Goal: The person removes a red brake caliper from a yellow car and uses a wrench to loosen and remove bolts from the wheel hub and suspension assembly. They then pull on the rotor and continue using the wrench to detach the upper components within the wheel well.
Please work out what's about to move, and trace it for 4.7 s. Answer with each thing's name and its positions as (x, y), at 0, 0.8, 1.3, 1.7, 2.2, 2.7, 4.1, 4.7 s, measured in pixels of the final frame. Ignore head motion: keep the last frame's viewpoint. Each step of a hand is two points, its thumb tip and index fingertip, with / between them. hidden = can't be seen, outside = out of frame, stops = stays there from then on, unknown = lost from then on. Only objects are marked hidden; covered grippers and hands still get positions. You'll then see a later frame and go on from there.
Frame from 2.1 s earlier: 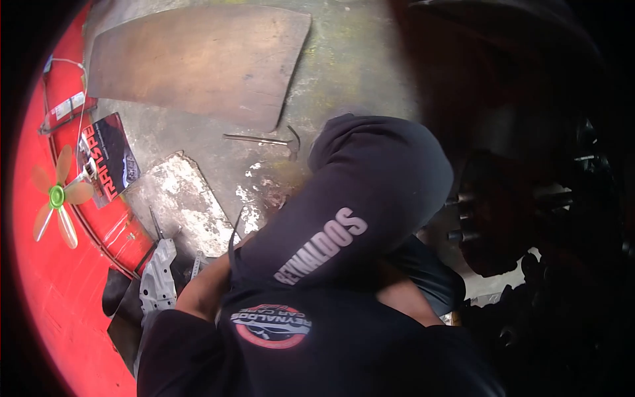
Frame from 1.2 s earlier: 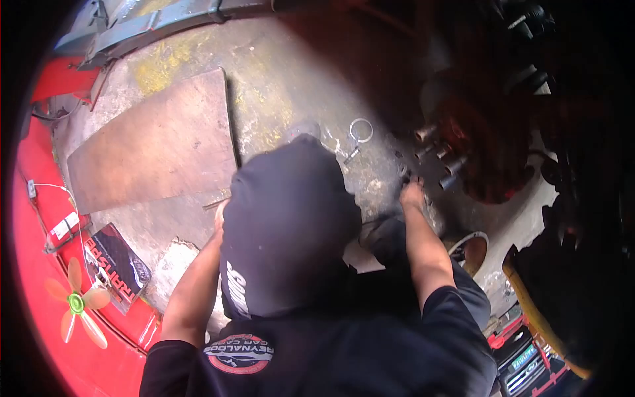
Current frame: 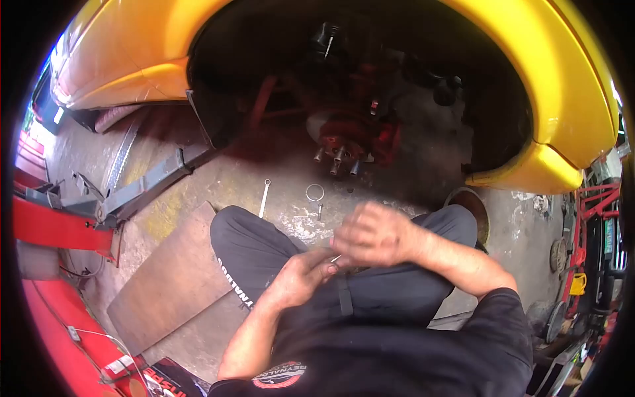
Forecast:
silver combination wrench: (335, 259) (301, 239) (316, 227) (312, 226) (343, 176) (355, 168) (353, 147) (357, 133)
left hand: (334, 269)/(337, 256) (293, 270)/(289, 261) (310, 256)/(306, 246) (305, 253)/(301, 244) (327, 211)/(323, 194) (350, 203)/(344, 191) (354, 189)/(364, 206) (349, 176)/(362, 191)
right hand: (348, 255)/(340, 241) (367, 115)/(369, 110) (360, 122)/(368, 110) (358, 118)/(366, 110) (357, 117)/(365, 109) (362, 122)/(366, 111) (340, 180)/(330, 197) (349, 173)/(334, 192)

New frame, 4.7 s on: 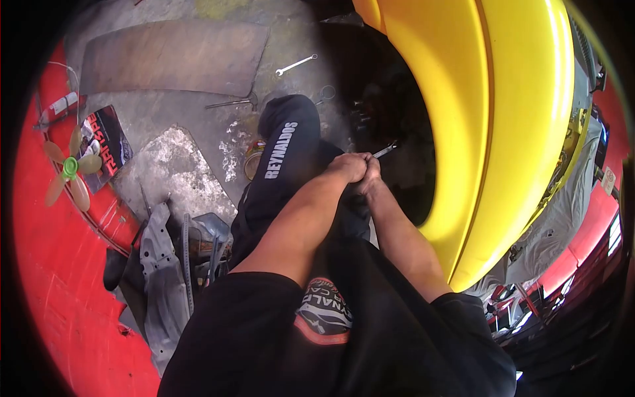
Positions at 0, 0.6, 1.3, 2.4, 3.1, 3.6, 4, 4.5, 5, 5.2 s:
silver combination wrench: (380, 153) (385, 154) (380, 152) (357, 141) (362, 141) (363, 141) (366, 143) (371, 146) stops
left hand: (360, 163)/(356, 166) (368, 166)/(366, 166) (372, 163)/(360, 163) (346, 140)/(340, 142) (347, 141)/(338, 143) (347, 144)/(338, 146) (352, 149)/(341, 148) (359, 152)/(344, 152) (358, 157)/(346, 155) (360, 156)/(349, 155)
right hand: (361, 155)/(349, 155) (368, 158)/(356, 157) (412, 131)/(405, 129) (391, 126)/(389, 122) (346, 133)/(330, 129) (347, 141)/(337, 136) (351, 142)/(340, 141) (359, 144)/(346, 143) (358, 149)/(348, 149) (356, 148)/(347, 149)

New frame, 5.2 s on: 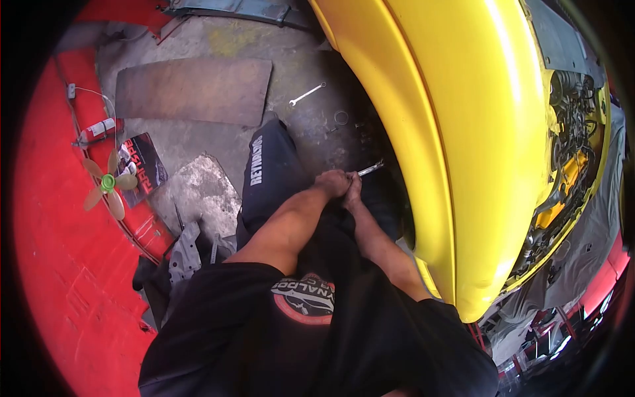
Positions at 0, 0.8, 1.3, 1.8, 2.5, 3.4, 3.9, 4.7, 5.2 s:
silver combination wrench: (366, 171) (362, 173) (376, 174) (377, 165) (333, 135) (327, 148) (324, 147) (318, 146) (318, 146)
silver combination wrench: hidden hidden (363, 153) (369, 160) (384, 174) (376, 182) (376, 171) stops
left hand: (349, 178)/(342, 178) (342, 179)/(338, 179) (352, 152)/(355, 153) (348, 150)/(353, 150) (314, 144)/(316, 143) (313, 153)/(317, 151) (322, 153)/(324, 152) (295, 102)/(291, 98) (306, 109)/(305, 107)
right hand: (350, 171)/(342, 172) (379, 158)/(368, 153) (395, 151)/(387, 152) (394, 153)/(390, 150) (375, 166)/(376, 165) (389, 173)/(385, 168) (392, 158)/(387, 159) (390, 161)/(400, 151) (392, 162)/(406, 157)

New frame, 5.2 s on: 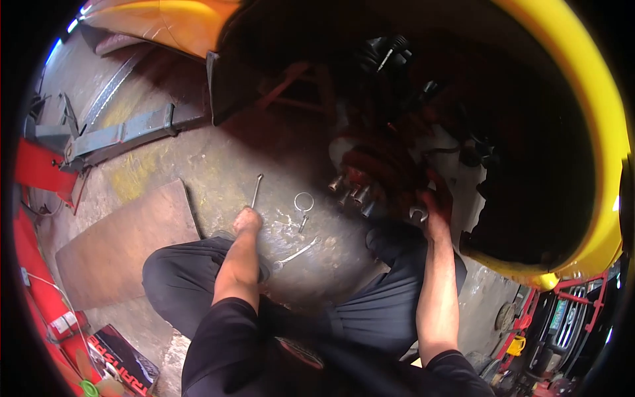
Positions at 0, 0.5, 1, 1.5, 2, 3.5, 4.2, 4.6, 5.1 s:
silver combination wrench: (420, 208) (427, 214) (408, 205) (422, 213) (407, 214) (361, 236) (361, 236) (361, 236) hidden
silver combination wrench: (255, 195) (265, 115) (346, 95) (414, 89) (393, 102) (403, 114) (389, 109) (399, 122) (400, 121)
left hand: (253, 216)/(250, 214) (279, 107)/(269, 110) (404, 94)/(399, 76) (431, 104)/(420, 89) (401, 126)/(400, 118) (406, 125)/(396, 124) (402, 124)/(396, 126) (398, 131)/(392, 132) (402, 134)/(397, 123)
right hand: (420, 192)/(429, 170) (436, 192)/(436, 180) (418, 189)/(416, 181) (427, 191)/(425, 188) (414, 200)/(412, 189) (419, 153)/(415, 153) (413, 147)/(411, 145) (424, 185)/(424, 178) (339, 245)/(350, 245)

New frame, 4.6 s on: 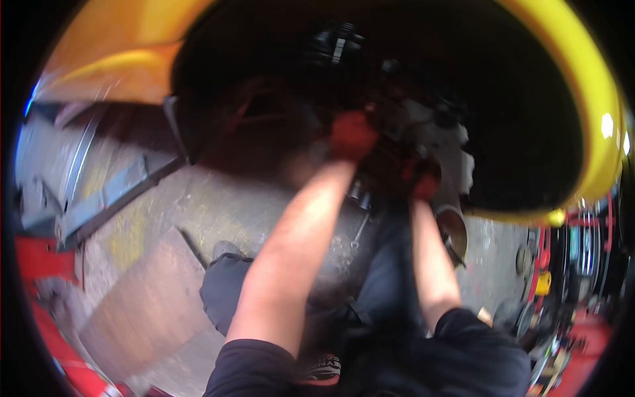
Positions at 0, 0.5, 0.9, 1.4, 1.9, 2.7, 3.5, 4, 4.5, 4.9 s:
silver combination wrench: (369, 109) (370, 108) (372, 107) (373, 105) (368, 102) (377, 99) (378, 84) (377, 76) (380, 91) (376, 113)
dark ratchet wrench: hidden hidden hidden (389, 242) (447, 164) (411, 158) (411, 133) (423, 124) (438, 100) (430, 145)
right hand: (410, 161)/(408, 154) (345, 242)/(355, 238) (343, 243)/(349, 241) (396, 258)/(391, 257) (464, 185)/(463, 177) (421, 181)/(418, 169) (420, 136)/(426, 122) (401, 122)/(406, 122) (409, 107)/(417, 97) (408, 135)/(414, 113)

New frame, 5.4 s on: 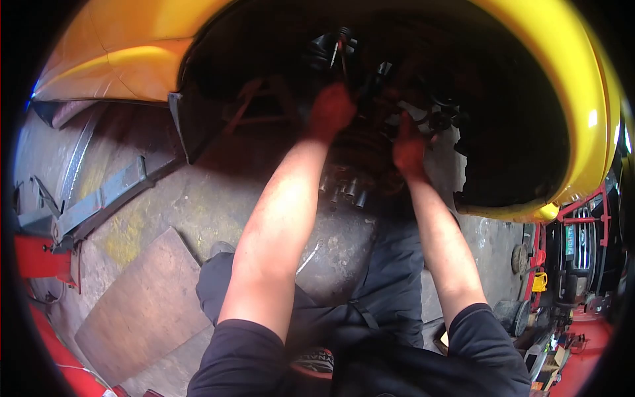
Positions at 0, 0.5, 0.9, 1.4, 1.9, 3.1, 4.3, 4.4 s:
silver combination wrench: (343, 66) (369, 61) (371, 59) (330, 105) (366, 62) (363, 62) (349, 80) (334, 121)
dark ratchet wrench: (425, 137) (412, 158) (413, 141) (429, 114) (406, 165) (408, 148) (416, 128) (420, 107)
left hand: (355, 97)/(346, 92) (361, 95)/(357, 91) (366, 95)/(361, 90) (339, 111)/(338, 101) (367, 86)/(363, 84) (365, 90)/(361, 87) (365, 99)/(363, 91) (351, 118)/(351, 106)
right hand: (398, 121)/(410, 102) (395, 128)/(409, 110) (387, 130)/(397, 112) (405, 108)/(410, 103) (393, 137)/(407, 114) (391, 122)/(405, 107) (394, 119)/(401, 107) (394, 112)/(396, 104)

